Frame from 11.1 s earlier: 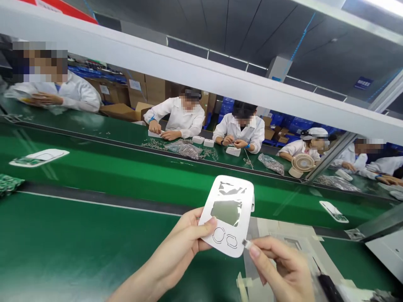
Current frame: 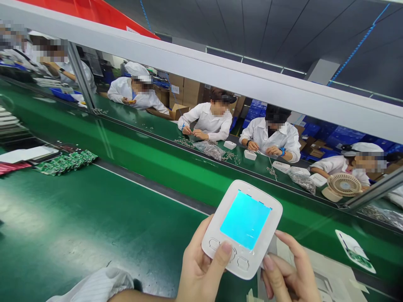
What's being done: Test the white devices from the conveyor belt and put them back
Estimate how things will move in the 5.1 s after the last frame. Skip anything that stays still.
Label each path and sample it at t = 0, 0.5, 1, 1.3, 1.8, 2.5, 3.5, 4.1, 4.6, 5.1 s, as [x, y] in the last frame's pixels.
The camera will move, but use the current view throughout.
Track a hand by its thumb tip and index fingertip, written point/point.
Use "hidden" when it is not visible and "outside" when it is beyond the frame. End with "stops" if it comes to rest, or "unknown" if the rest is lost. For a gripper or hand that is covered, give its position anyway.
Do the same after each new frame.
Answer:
white device with LCD screen: [242, 228] [246, 223] [203, 165] [203, 179] [273, 209] stops
white USB cable: hidden hidden hidden [205, 282] [231, 253] [234, 252] [235, 257] [235, 268] [234, 260] [234, 261]
left hand: [235, 240]/[228, 216] [236, 232]/[234, 209] [197, 179]/[200, 168] [207, 192]/[211, 179] [218, 207]/[221, 207] [225, 232]/[218, 230] [223, 231]/[218, 231] [225, 232]/[217, 232] [223, 232]/[217, 231] [221, 233]/[215, 230]

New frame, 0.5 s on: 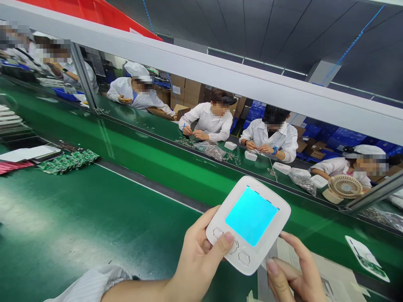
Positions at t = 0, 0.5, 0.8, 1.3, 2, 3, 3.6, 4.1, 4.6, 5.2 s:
white device with LCD screen: [248, 224] [205, 166] [204, 180] [274, 211] stops
white USB cable: hidden hidden [205, 283] [232, 254] [234, 253] [235, 258] [235, 269] [234, 261] stops
left hand: [237, 233]/[235, 210] [198, 179]/[201, 168] [208, 192]/[211, 180] [219, 208]/[221, 208] [226, 233]/[218, 230] stops

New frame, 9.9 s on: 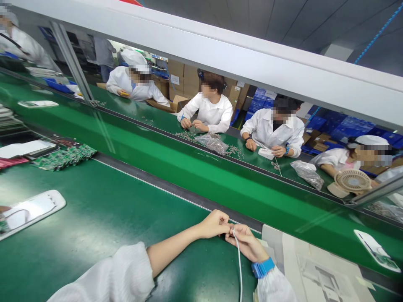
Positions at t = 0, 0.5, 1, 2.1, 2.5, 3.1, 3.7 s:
white device with LCD screen: [30, 212] [30, 212] [30, 212] [113, 255] [137, 267] [232, 206] [232, 207]
left hand: [231, 230]/[222, 228] [231, 230]/[222, 229] [220, 233]/[218, 240] unknown

